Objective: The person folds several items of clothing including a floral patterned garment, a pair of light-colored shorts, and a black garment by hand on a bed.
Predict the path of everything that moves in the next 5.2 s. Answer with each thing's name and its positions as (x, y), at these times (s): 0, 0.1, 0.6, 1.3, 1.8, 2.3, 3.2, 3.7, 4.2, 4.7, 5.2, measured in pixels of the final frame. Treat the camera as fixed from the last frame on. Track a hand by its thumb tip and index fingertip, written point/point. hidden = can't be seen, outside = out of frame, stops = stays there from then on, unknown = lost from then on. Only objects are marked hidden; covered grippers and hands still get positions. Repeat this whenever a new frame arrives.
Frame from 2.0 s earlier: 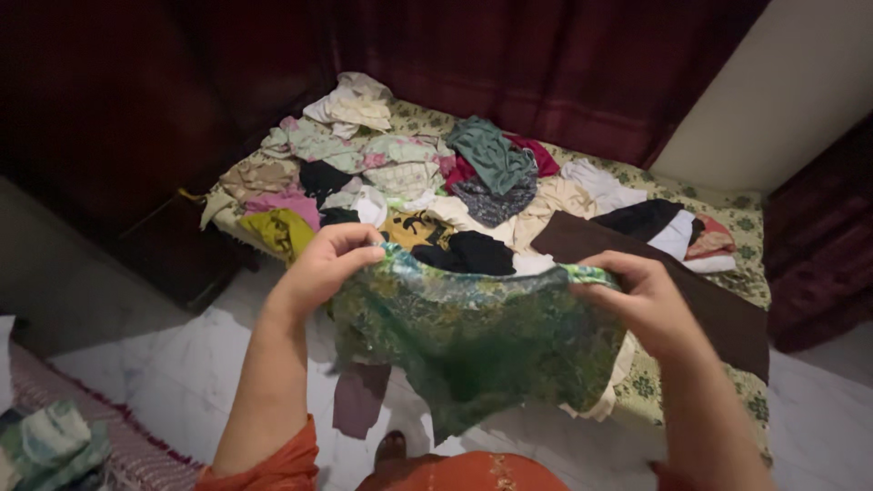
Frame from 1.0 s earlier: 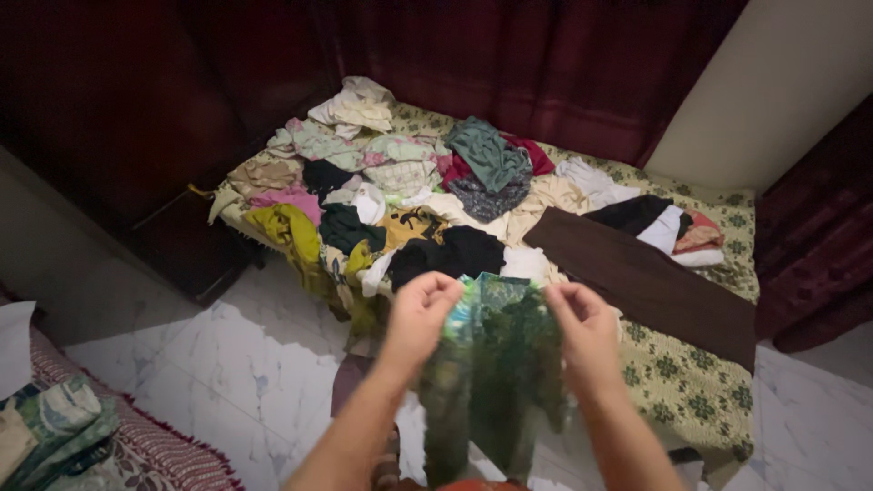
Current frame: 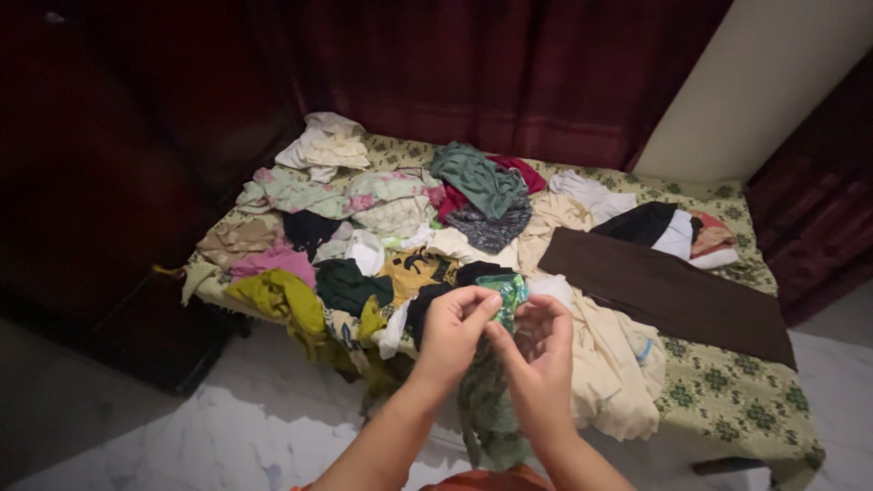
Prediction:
green and blue floral garment: (491, 375) (482, 375) (448, 353) (499, 365) (589, 485) outside (516, 371) (434, 330) (475, 326) (553, 310) (677, 380)
left hand: (498, 303)/(502, 306) (490, 301)/(494, 304) (448, 292)/(452, 295) (494, 324)/(495, 326) (608, 380)/(603, 375) (654, 433)/(654, 419) (506, 383)/(483, 380) (429, 322)/(413, 317) (358, 334)/(359, 325) (330, 332)/(334, 319) (408, 436)/(414, 424)
right hand: (493, 332)/(528, 299) (491, 323)/(519, 298) (470, 297)/(472, 288) (526, 333)/(518, 320) (612, 444)/(603, 415) (643, 451)/(634, 420) (551, 292)/(545, 261) (440, 273)/(431, 260) (542, 236)/(536, 235) (676, 230)/(662, 231) (844, 284)/(827, 286)

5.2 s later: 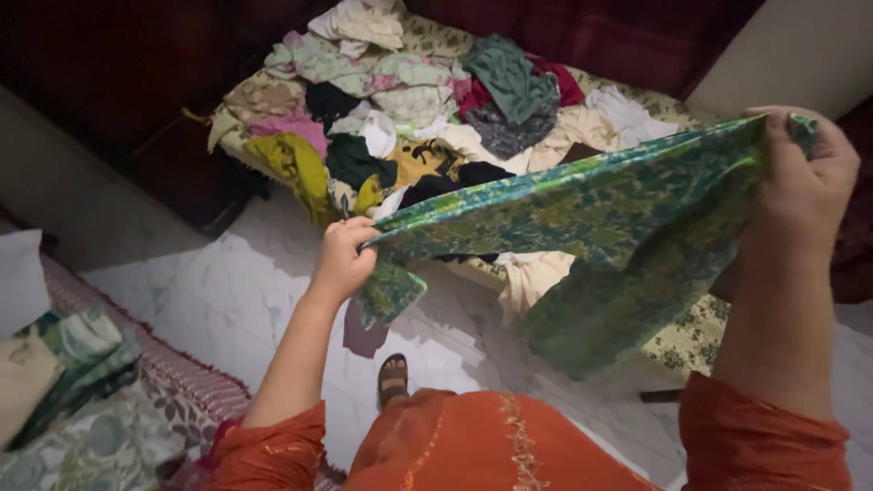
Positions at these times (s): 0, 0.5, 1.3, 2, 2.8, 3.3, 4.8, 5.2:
green and blue floral garment: (600, 211) (522, 236) (460, 228) (425, 183) (478, 249) (551, 271) (470, 192) (428, 144)
left hand: (370, 247)/(378, 239) (294, 219)/(299, 209) (437, 250)/(451, 249) (385, 160)/(370, 143) (419, 216)/(422, 208) (509, 258)/(526, 252) (418, 149)/(434, 119) (373, 94)/(379, 88)
right hand: (773, 121)/(758, 124) (613, 227)/(621, 216) (474, 161)/(457, 171) (474, 128)/(486, 111) (549, 236)/(550, 215) (751, 131)/(615, 136) (495, 164)/(503, 123) (494, 105)/(499, 101)

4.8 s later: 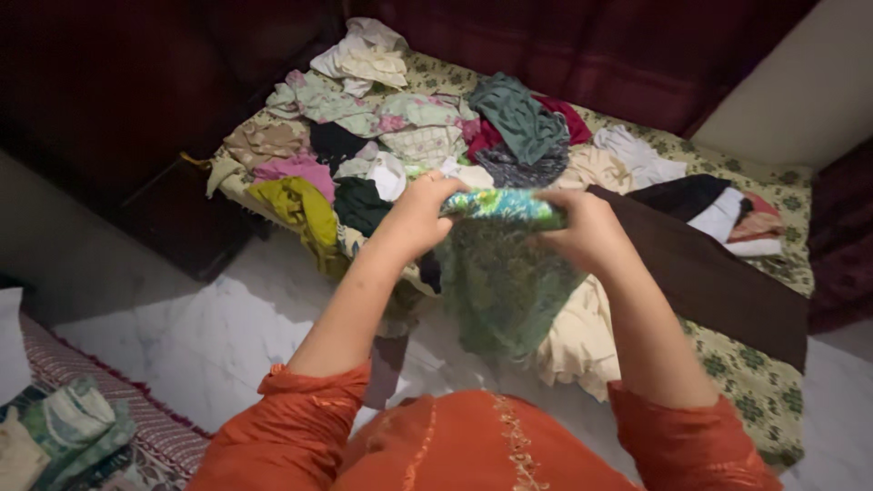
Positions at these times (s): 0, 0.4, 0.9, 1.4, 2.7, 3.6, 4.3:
green and blue floral garment: (505, 266) (456, 214) (439, 229) (471, 228) (546, 345) (254, 317) outside
left hand: (449, 219)/(466, 188) (405, 169)/(411, 160) (371, 181)/(418, 190) (406, 172)/(394, 140) (495, 311)/(505, 296) (237, 295)/(296, 277) outside
right hand: (533, 238)/(540, 193) (537, 181)/(537, 172) (490, 216)/(496, 208) (550, 213)/(586, 155) (562, 395)/(588, 280) (306, 302)/(302, 285) (79, 345)/(79, 335)

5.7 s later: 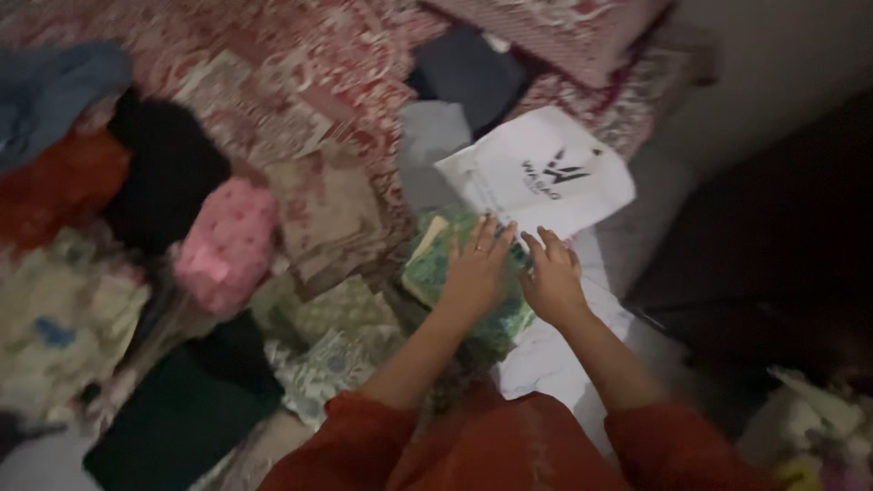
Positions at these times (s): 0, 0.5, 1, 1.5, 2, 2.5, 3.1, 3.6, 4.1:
green and blue floral garment: (464, 280) (479, 323) stops
left hand: (500, 263)/(511, 222) (709, 459)/(773, 431) outside outside outside outside outside outside outside
right hand: (524, 276)/(528, 235) (706, 470)/(759, 447) outside outside outside outside outside outside outside

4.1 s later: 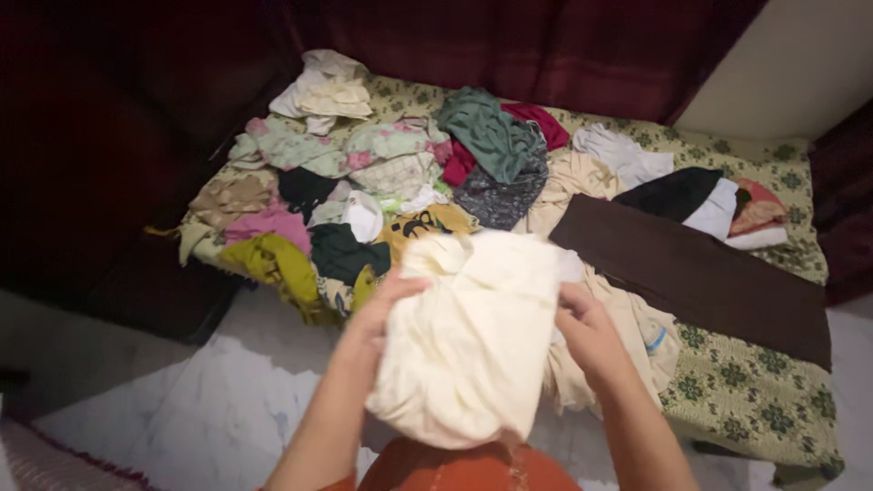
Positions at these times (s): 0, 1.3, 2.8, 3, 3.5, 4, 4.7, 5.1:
cream elastic-waist shorts: (467, 338) outside (465, 408) (450, 385) (405, 459) (345, 422) (247, 479) (288, 469)
left hand: (429, 285)/(432, 259) (43, 307)/(30, 283) (313, 436)/(362, 413) (349, 362)/(329, 317) (333, 429)/(360, 425) (342, 380)/(348, 345) (238, 424)/(255, 420) (256, 489)/(263, 444)
right hand: (544, 304)/(532, 291) outside (587, 291)/(605, 286) (550, 302)/(568, 288) (446, 387)/(414, 373) (343, 378)/(342, 341) (302, 438)/(274, 405) (336, 426)/(307, 406)

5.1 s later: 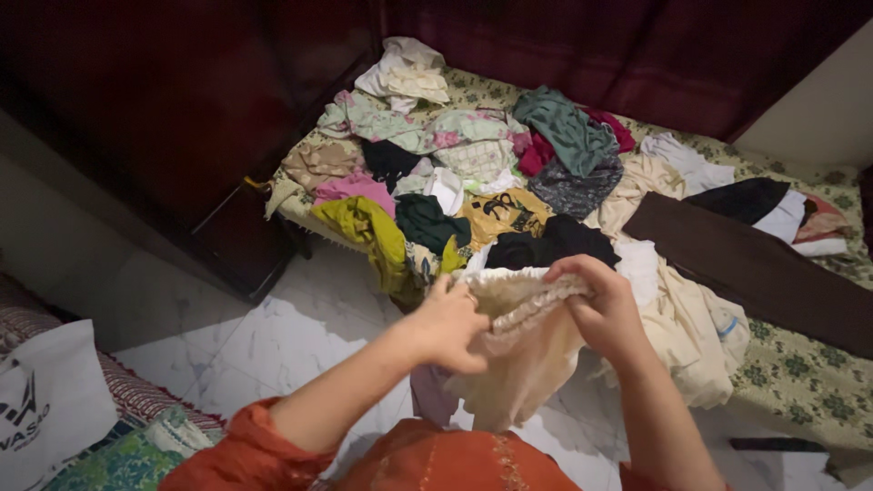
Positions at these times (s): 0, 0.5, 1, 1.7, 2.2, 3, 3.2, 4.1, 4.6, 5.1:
cream elastic-waist shorts: (518, 341) (584, 330) (636, 318) (582, 302) (534, 267) (510, 249) (520, 233) (586, 313) (617, 320) (571, 299)
left hand: (477, 363)/(469, 333) (532, 322)/(537, 299) (606, 283)/(616, 233) (480, 316)/(480, 303) (413, 298)/(408, 277) (476, 288)/(502, 260) (531, 280)/(512, 248) (551, 295)/(551, 298) (563, 308)/(554, 275) (503, 278)/(473, 232)
right hand: (572, 301)/(553, 280) (648, 289)/(631, 268) (664, 313)/(694, 208) (635, 244)/(613, 211) (611, 198)/(609, 180) (546, 183)/(549, 171) (573, 159)/(568, 153) (680, 269)/(675, 265) (662, 294)/(695, 228) (636, 270)/(627, 255)

